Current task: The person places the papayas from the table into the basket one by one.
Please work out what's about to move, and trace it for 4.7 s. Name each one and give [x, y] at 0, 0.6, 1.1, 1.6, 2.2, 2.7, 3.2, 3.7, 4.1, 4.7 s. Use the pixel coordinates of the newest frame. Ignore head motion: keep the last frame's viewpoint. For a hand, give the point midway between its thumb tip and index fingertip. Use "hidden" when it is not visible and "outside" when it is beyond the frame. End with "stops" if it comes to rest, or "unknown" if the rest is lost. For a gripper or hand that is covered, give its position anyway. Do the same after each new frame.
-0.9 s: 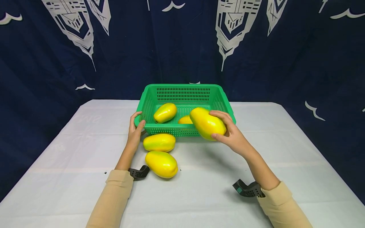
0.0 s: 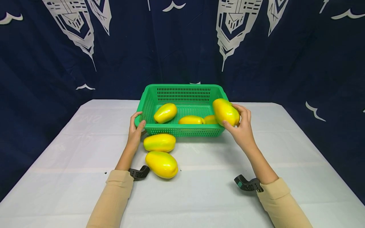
yellow papaya: [226, 113] [217, 109] [207, 113] stops
right hand: [232, 112] [226, 113] [218, 117] [220, 115] [209, 123] [191, 139] [178, 156] [170, 161] [163, 163] [164, 166]

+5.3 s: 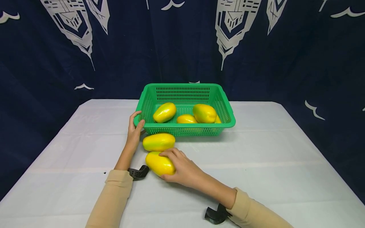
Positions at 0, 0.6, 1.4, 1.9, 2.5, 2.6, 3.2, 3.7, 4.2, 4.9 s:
yellow papaya: [161, 165] [165, 157] [181, 132] [189, 125] [198, 118] [200, 115] [203, 110] [204, 114] stops
right hand: [164, 165] [170, 157] [186, 132] [195, 123] [206, 113] [207, 111] [209, 109] [208, 114] [210, 112] [201, 113]

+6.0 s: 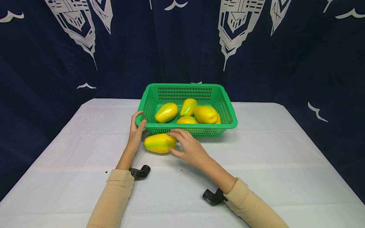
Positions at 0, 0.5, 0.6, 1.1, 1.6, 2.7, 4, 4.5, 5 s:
yellow papaya: [160, 143] [160, 143] [160, 143] [161, 143] [162, 145] [157, 148] [207, 97] [225, 97] [223, 102]
right hand: [172, 142] [170, 146] [170, 146] [170, 146] [172, 148] [167, 150] [219, 101] [233, 99] [229, 104]

